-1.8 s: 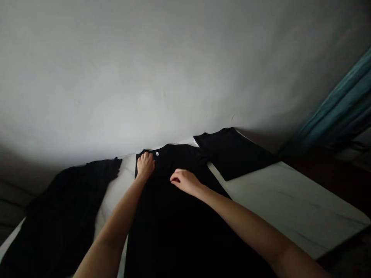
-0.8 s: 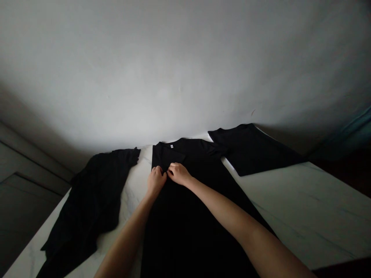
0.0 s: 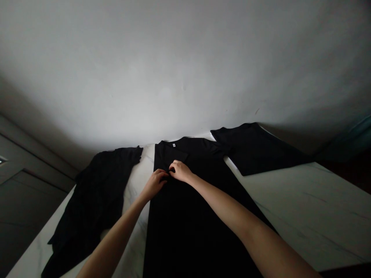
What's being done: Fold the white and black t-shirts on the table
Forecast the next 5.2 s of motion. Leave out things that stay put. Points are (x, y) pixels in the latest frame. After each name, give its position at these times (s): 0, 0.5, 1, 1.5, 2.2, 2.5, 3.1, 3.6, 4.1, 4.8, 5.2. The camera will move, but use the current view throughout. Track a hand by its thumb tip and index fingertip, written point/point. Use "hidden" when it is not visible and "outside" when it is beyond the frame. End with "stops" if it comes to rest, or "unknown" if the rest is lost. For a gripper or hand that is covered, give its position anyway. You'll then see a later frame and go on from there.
black t-shirt with white neck label: (195, 207) (193, 202) (194, 188) (191, 183) (189, 182) (188, 182) (187, 178) (188, 179) (187, 188) (188, 199) (186, 198)
left hand: (165, 181)/(170, 177) (170, 166)/(175, 163) (178, 162)/(180, 158) (192, 153)/(192, 146) (187, 141)/(189, 145) (186, 145)/(185, 147) (184, 148)/(184, 148) (179, 149)/(179, 149) (181, 150)/(179, 149) (209, 198)/(216, 189) (214, 203)/(221, 195)
right hand: (170, 172)/(169, 170) (173, 174)/(171, 175) (217, 144)/(217, 142) (222, 145)/(225, 145) (185, 151)/(184, 147) (202, 138)/(197, 137) (194, 139)/(191, 139) (194, 140)/(192, 137) (205, 177)/(206, 170) (228, 186)/(221, 186) (208, 184)/(204, 185)

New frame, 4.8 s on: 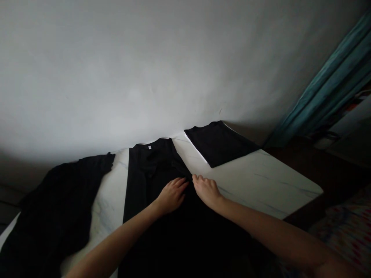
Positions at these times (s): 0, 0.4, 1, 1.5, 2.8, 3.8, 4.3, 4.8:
black t-shirt with white neck label: (165, 199) (164, 199) (163, 197) (162, 198) (158, 185) (160, 186) (164, 194) (164, 203)
left hand: (184, 195)/(190, 184) (190, 198)/(196, 189) (170, 172)/(176, 170) (172, 169)/(182, 165) (170, 139)/(169, 138) (175, 146)/(174, 142) (179, 147)/(176, 142) (147, 156)/(143, 155)
right hand: (200, 180)/(195, 181) (181, 181)/(179, 183) (182, 195)/(180, 184) (188, 209)/(181, 193) (170, 170)/(174, 160) unknown

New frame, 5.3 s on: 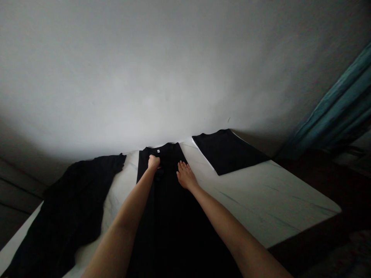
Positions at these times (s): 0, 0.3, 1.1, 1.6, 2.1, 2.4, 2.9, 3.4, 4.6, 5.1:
black t-shirt with white neck label: (169, 202) (169, 202) (167, 201) (167, 201) (167, 201) (167, 201) (167, 201) (169, 210) (173, 212) (171, 213)
left hand: (159, 158)/(157, 158) (158, 159)/(156, 157) (185, 158)/(183, 152) (184, 151)/(181, 145) (185, 152)/(182, 146) (182, 167)/(187, 164) (185, 207)/(196, 198) (209, 237)/(213, 231) unknown
right hand: (177, 172)/(178, 163) (177, 173)/(177, 163) (176, 173)/(178, 164) (176, 173)/(178, 164) (176, 173)/(178, 163) (176, 173)/(177, 162) (188, 223)/(187, 203) (231, 247)/(226, 241) (206, 225)/(200, 226) outside/(193, 250)

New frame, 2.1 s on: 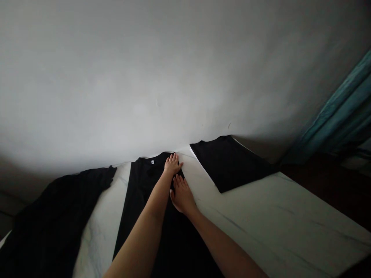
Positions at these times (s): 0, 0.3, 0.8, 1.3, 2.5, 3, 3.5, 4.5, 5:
black t-shirt with white neck label: (160, 218) (160, 218) (160, 218) (162, 237) (164, 249) (161, 252) (164, 246) (162, 254) (162, 250)
left hand: (182, 163)/(179, 155) (178, 181)/(185, 177) (180, 239)/(193, 226) outside unknown
right hand: (171, 190)/(174, 178) (171, 190)/(173, 177) (183, 264)/(183, 232) outside (206, 277)/(198, 274) outside outside outside outside

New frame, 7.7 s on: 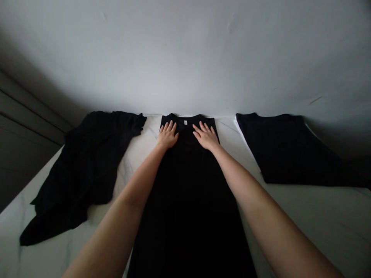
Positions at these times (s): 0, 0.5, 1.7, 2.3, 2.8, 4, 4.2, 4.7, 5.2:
black t-shirt with white neck label: (188, 189) (188, 189) (188, 189) (186, 196) (186, 145) (184, 148) (184, 147) (185, 142) (188, 141)
left hand: (178, 133)/(176, 123) (178, 130)/(177, 122) outside outside (164, 100)/(168, 109) (166, 114)/(162, 117) (166, 114)/(163, 116) (170, 116)/(167, 110) (188, 150)/(186, 139)
right hand: (194, 132)/(193, 125) (196, 131)/(195, 123) outside (257, 253)/(248, 256) (216, 108)/(209, 114) (209, 116)/(212, 118) (212, 116)/(215, 117) (206, 120)/(204, 118) (190, 147)/(192, 137)

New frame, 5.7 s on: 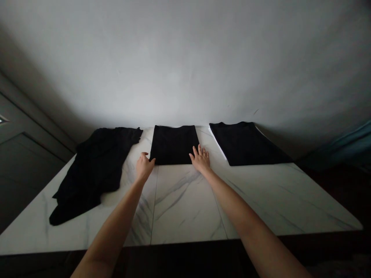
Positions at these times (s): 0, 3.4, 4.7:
black t-shirt with white neck label: (175, 144) (237, 149) (243, 144)
left hand: (153, 159)/(148, 154) (221, 128)/(218, 130) (229, 147)/(224, 145)
right hand: (190, 155)/(194, 147) (251, 127)/(251, 130) (264, 144)/(264, 145)

